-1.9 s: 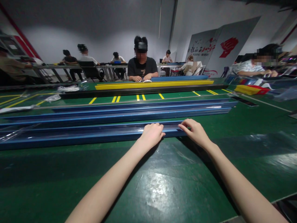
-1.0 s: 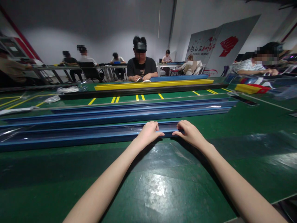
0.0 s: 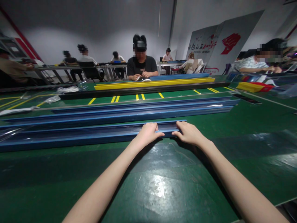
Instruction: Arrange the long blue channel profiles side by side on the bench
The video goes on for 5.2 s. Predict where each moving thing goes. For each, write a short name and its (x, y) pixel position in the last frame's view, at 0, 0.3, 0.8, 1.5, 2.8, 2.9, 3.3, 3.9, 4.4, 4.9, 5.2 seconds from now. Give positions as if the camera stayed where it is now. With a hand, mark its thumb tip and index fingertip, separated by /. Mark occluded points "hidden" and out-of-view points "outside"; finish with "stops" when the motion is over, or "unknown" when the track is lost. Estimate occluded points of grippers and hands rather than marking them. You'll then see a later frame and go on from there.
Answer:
long blue channel profile: (81, 137) (81, 137) (80, 137) (81, 136) (69, 139) (67, 139) (61, 139) stops
left hand: (164, 134)/(157, 133) (164, 134)/(157, 132) (164, 134)/(157, 133) (164, 134)/(157, 133) (145, 137)/(139, 134) (146, 137)/(139, 134) (146, 137)/(140, 132) (146, 137)/(142, 131) (146, 137)/(141, 134) (147, 137)/(139, 134) (147, 137)/(138, 134)
right hand: (173, 132)/(176, 129) (173, 132)/(176, 130) (173, 132)/(177, 130) (167, 133)/(170, 132) (163, 133)/(167, 133) (160, 133)/(165, 133) (154, 134)/(159, 132) (156, 134)/(158, 134) (155, 134)/(157, 133) (156, 134)/(156, 131) (157, 134)/(159, 133)

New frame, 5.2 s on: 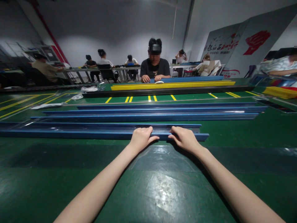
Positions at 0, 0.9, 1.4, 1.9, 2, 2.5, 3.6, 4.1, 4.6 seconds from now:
long blue channel profile: (85, 131) (85, 131) (86, 130) (95, 130) (95, 130) (96, 130) (104, 130) stops
right hand: (169, 136)/(171, 135) (164, 135)/(167, 136) (173, 132)/(176, 135) (184, 133)/(188, 135) (179, 135)/(185, 134) (174, 132)/(176, 133) (180, 135)/(183, 134) (180, 135)/(179, 130) (180, 135)/(179, 131)

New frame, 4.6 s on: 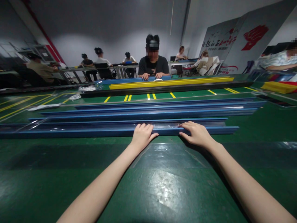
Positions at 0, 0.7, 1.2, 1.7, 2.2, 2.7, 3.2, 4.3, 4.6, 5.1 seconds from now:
right hand: (181, 133)/(179, 128) (180, 133)/(179, 128) (180, 131)/(179, 128) (180, 130)/(181, 130) (179, 131)/(181, 132) (179, 131)/(181, 132) (179, 131)/(181, 132) (178, 131)/(180, 131) (166, 131)/(169, 131) (167, 130)/(170, 131)

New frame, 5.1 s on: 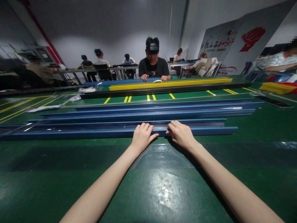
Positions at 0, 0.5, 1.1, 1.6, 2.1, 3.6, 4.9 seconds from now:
long blue channel profile: (103, 131) (111, 131) (121, 131) (122, 130) (132, 130) stops
right hand: (167, 131)/(170, 131) (178, 130)/(180, 131) (172, 133)/(176, 130) (173, 131)/(177, 130) (181, 131)/(185, 131) (172, 134)/(170, 127) (174, 132)/(171, 126)

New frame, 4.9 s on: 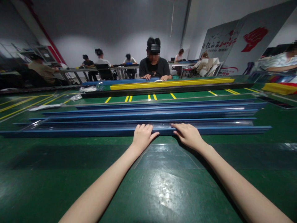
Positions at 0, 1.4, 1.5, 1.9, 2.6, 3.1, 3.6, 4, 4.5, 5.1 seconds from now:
long blue channel profile: (133, 129) (133, 129) (133, 129) (133, 129) (133, 129) (132, 130) (133, 129) (144, 129) (146, 129) (155, 129)
right hand: (175, 131)/(172, 126) (175, 132)/(174, 129) (174, 132)/(176, 131) (174, 132)/(176, 132) (174, 132)/(176, 131) (166, 131)/(168, 131) (167, 130)/(170, 131) (179, 129)/(181, 131) (169, 131)/(174, 130) (176, 129)/(180, 130)

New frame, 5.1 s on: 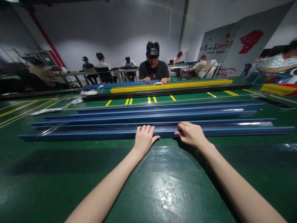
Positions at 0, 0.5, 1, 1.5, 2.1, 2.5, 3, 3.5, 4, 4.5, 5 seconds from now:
long blue channel profile: (155, 131) (162, 131) stops
right hand: (176, 132)/(180, 132) (183, 132)/(187, 132) (173, 136)/(172, 130) (174, 135)/(172, 128) (174, 135)/(172, 128) (174, 134)/(173, 129) (174, 134)/(175, 132) stops

